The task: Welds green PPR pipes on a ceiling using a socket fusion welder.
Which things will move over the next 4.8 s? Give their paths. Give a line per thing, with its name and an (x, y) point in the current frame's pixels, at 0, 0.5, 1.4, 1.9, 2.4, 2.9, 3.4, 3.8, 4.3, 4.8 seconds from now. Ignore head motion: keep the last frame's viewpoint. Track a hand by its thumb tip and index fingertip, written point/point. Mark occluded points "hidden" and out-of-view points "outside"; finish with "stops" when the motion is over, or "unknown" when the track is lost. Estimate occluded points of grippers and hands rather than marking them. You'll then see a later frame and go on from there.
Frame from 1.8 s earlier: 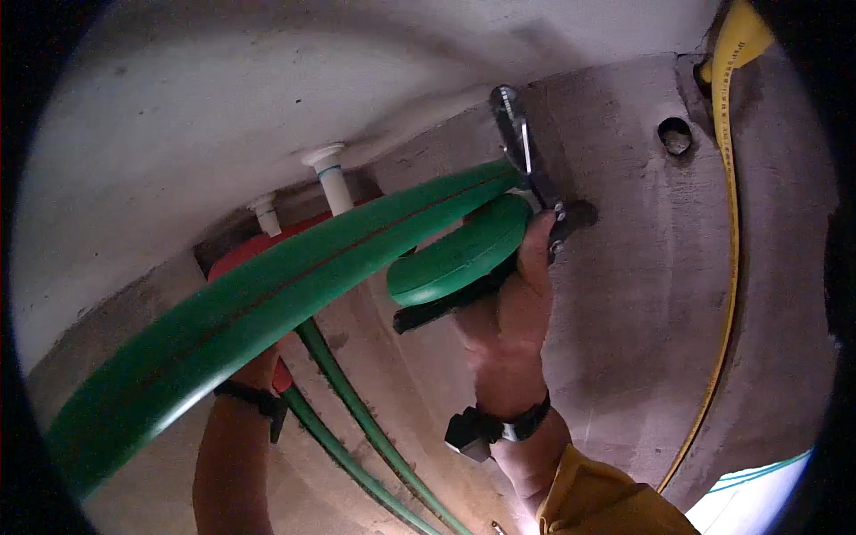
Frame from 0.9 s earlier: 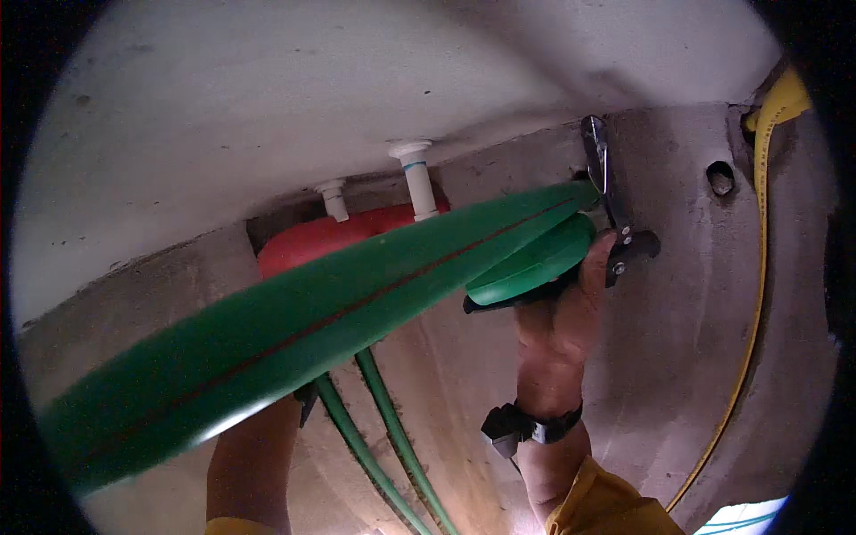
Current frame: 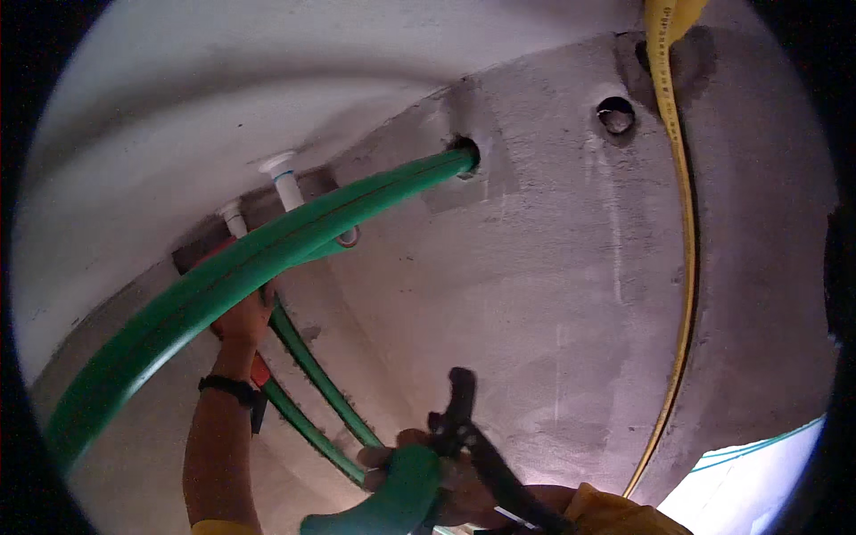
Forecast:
black pipe cutter: (468, 439) (483, 487) (495, 525) (511, 471) (391, 275) (394, 273) (402, 271) (453, 352) (512, 493) outside
green L-shaped pipe with elbow: (314, 251) (288, 330) (320, 239) (327, 233) (328, 231) (326, 233) (328, 235) (361, 321) (371, 496) outside
left hand: (266, 284)/(249, 254) (278, 294)/(257, 271) (277, 281)/(264, 257) (280, 275)/(271, 251) (278, 277)/(265, 254) (280, 279)/(266, 250) (281, 278)/(269, 253) (327, 336)/(329, 308) (504, 522)/(475, 492) outside
right hand: (461, 444)/(414, 447) (419, 481)/(368, 477) outside/(504, 529) (501, 503)/(497, 464) (387, 310)/(395, 228) (397, 301)/(391, 223) (398, 305)/(400, 250) (455, 374)/(442, 325) (496, 508)/(497, 479) outside/(478, 518)

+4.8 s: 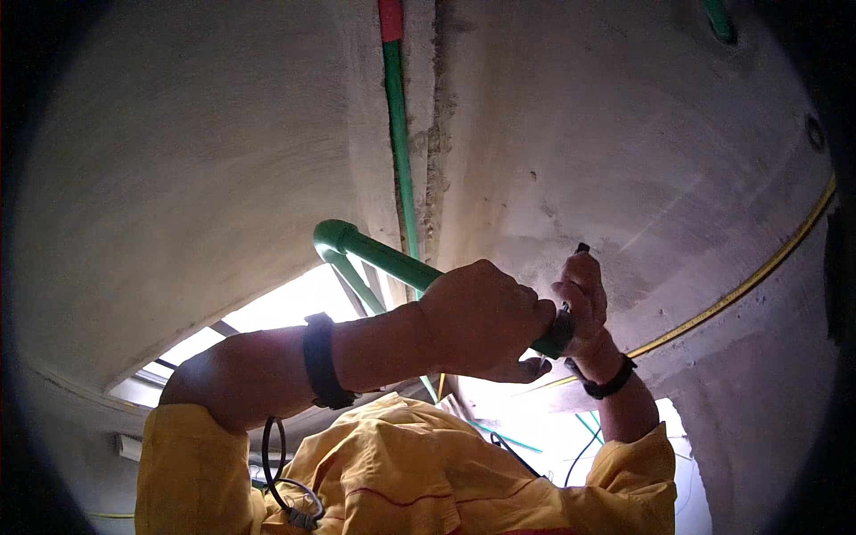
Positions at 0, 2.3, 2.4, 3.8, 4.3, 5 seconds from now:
black pipe cutter: (562, 328) (552, 347) (552, 347) (518, 356) (505, 358) (487, 370)
green L-shaped pipe with elbow: (384, 258) (411, 306) (412, 305) (373, 335) (360, 336) (373, 351)
left hand: (537, 368)/(508, 318) (546, 330)/(543, 306) (545, 331)/(540, 309) (512, 354)/(498, 337) (495, 389)/(476, 355) (493, 375)/(464, 361)
right hand: (533, 318)/(554, 287) (532, 389)/(554, 338) (531, 390)/(553, 337) (510, 383)/(515, 337) (497, 362)/(511, 324) (475, 392)/(488, 394)

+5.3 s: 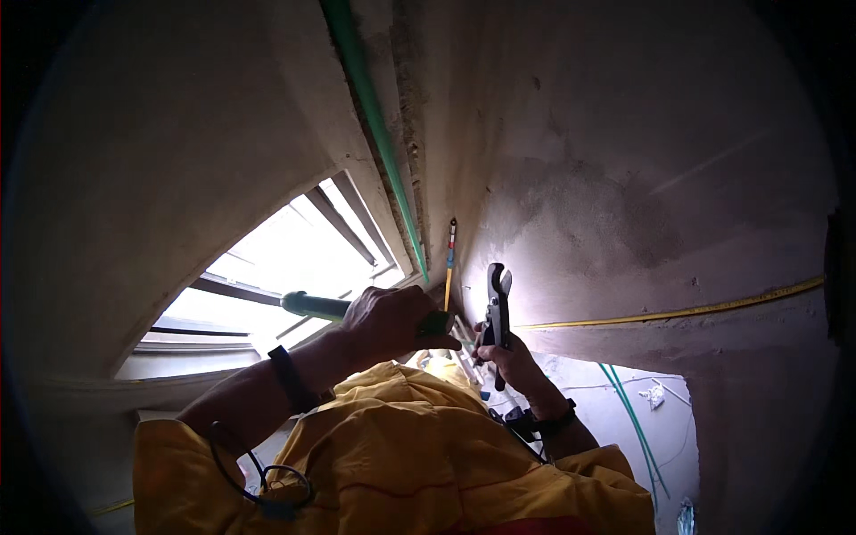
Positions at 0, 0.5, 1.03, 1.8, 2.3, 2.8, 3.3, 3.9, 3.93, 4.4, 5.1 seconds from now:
black pipe cutter: (498, 318) (449, 335) (454, 313) (537, 191) (538, 372) (519, 393) (522, 383) (517, 406) (517, 406) (518, 376) (473, 359)
green L-shaped pipe with elbow: (326, 308) (319, 300) (276, 298) (296, 246) (465, 154) (459, 183) (449, 191) (430, 211) (429, 212) (446, 208) (446, 208)
left hand: (451, 351)/(425, 320) (443, 354)/(418, 315) (441, 375)/(408, 339) (445, 375)/(406, 330) (571, 332)/(538, 283) (520, 327)/(501, 294) (504, 328)/(492, 293) (453, 264)/(462, 261) (456, 262)/(465, 260) (453, 240)/(479, 229) (234, 493)/(295, 486)
right hand: (478, 354)/(475, 338) (454, 368)/(458, 305) (447, 306)/(444, 274) (498, 230)/(510, 193) (518, 379)/(526, 368) (502, 400)/(509, 393) (505, 390)/(510, 385) (502, 409)/(506, 410) (501, 408)/(505, 410) (502, 380)/(505, 377) (460, 366)/(458, 369)

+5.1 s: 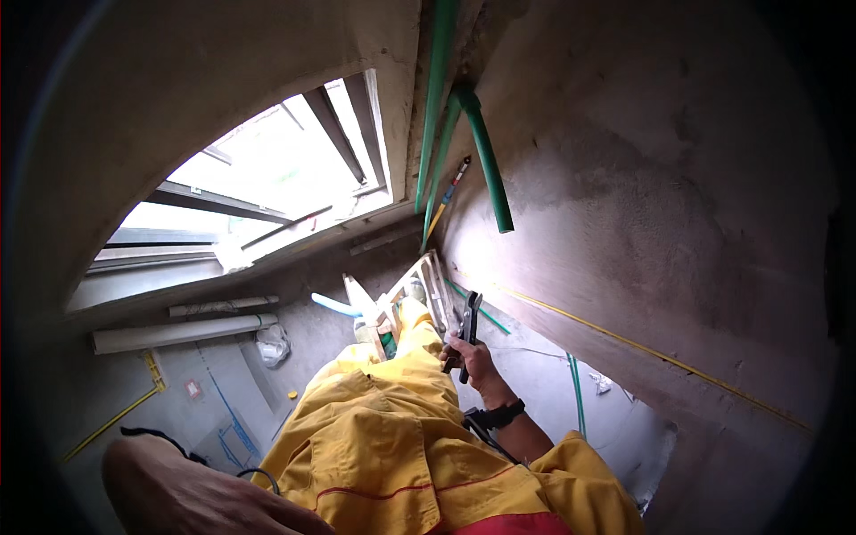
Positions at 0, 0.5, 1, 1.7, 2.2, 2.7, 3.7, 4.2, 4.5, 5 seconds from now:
black pipe cutter: (468, 332) (451, 338) (411, 339) (415, 330) hidden hidden hidden hidden hidden hidden
green curved bypass pipe fitting: hidden (296, 318) (351, 338) (375, 337) (318, 354) (310, 349) (322, 340) (345, 334) (379, 336) (393, 336)
socket fusion welder: hidden hidden hidden hidden hidden (424, 331) (472, 374) (437, 453) (493, 472) (475, 306)
left hand: outside (322, 351)/(316, 341) (374, 338)/(375, 343) (389, 344)/(386, 342) (322, 360)/(317, 356) (315, 356)/(309, 354) (326, 346)/(320, 344) (344, 341)/(338, 340) (380, 347)/(379, 341) (417, 354)/(431, 341)
right hand: (453, 337)/(449, 338) (444, 345)/(434, 337) (391, 345)/(392, 335) (406, 325)/(398, 331) (404, 315)/(399, 322) (391, 316)/(388, 321) (466, 383)/(463, 387) (424, 470)/(424, 474) (463, 493)/(460, 494) (435, 384)/(444, 368)

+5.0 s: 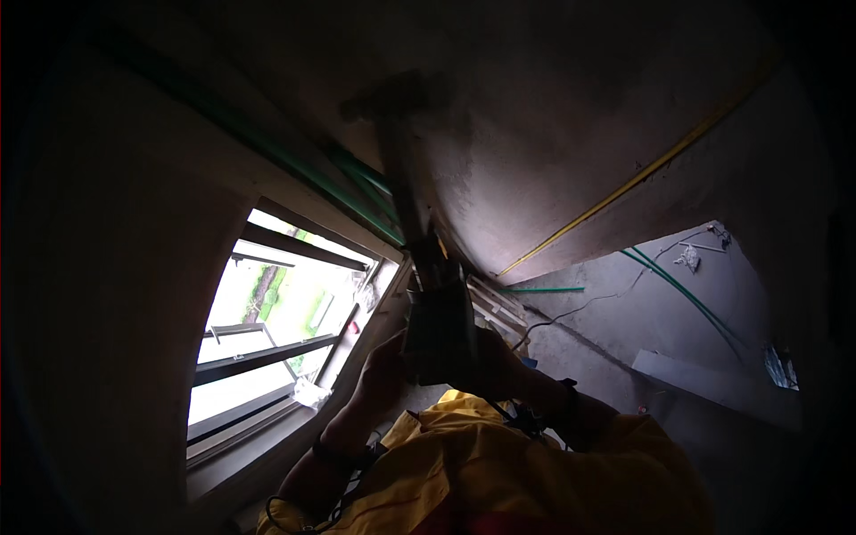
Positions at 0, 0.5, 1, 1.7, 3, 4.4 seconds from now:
green curved bypass pipe fitting: (430, 360) (433, 348) (437, 331) (517, 290) (519, 285) (484, 277)
socket fusion welder: (432, 288) (363, 281) (391, 306) (416, 309) (426, 311) (432, 316)
left hand: (419, 355)/(426, 338) (424, 330)/(422, 316) (433, 363)/(429, 337) (417, 342)/(415, 331) (410, 351)/(406, 345) (419, 344)/(418, 333)
right hand: (449, 368)/(448, 351) (409, 351)/(407, 319) (433, 345)/(422, 327) (515, 271)/(505, 277) (517, 269)/(515, 281) (479, 263)/(478, 270)

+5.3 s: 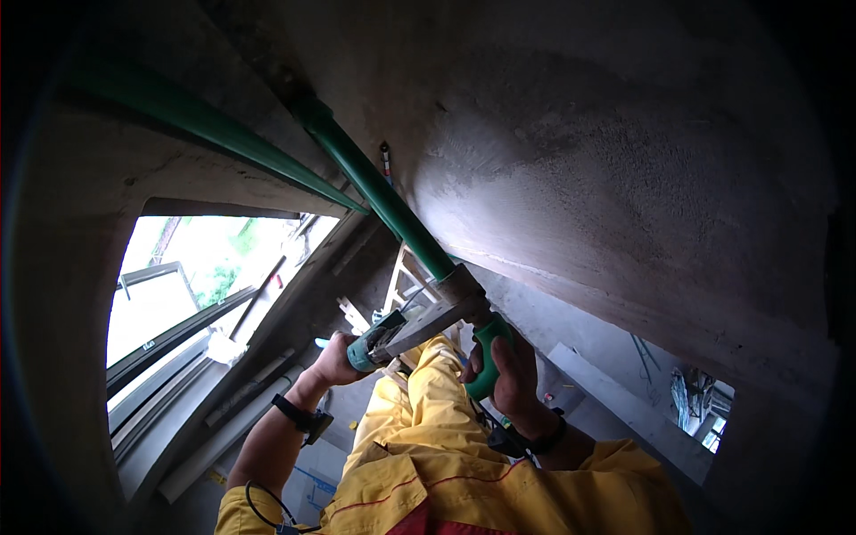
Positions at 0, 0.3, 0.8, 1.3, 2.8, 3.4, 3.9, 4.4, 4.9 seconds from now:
green curved bypass pipe fitting: (488, 357) (488, 358) (486, 362) (483, 363) (478, 356) (476, 359) (476, 353) (475, 354) (461, 329)
green L-shaped pipe with elbow: (374, 190) (374, 190) (374, 190) (374, 190) (379, 201) (376, 200) (377, 196) (372, 196) (319, 197)
socket fusion welder: (396, 338) (399, 333) (404, 332) (408, 312) (430, 269) (434, 267) (433, 260) (432, 259) (470, 281)
left hand: (379, 367)/(377, 353) (383, 362)/(382, 346) (389, 358)/(388, 340) (358, 321)/(361, 291) (371, 239)/(347, 180) (372, 241)/(344, 180) (372, 239)/(346, 181) (366, 245)/(348, 182) (314, 178)/(307, 154)
right hand: (496, 338)/(478, 337) (497, 338)/(476, 339) (498, 341)/(473, 342) (493, 346)/(470, 342) (490, 343)/(463, 346) (483, 344)/(457, 345) (487, 338)/(458, 340) (487, 336)/(456, 337) (452, 318)/(439, 321)

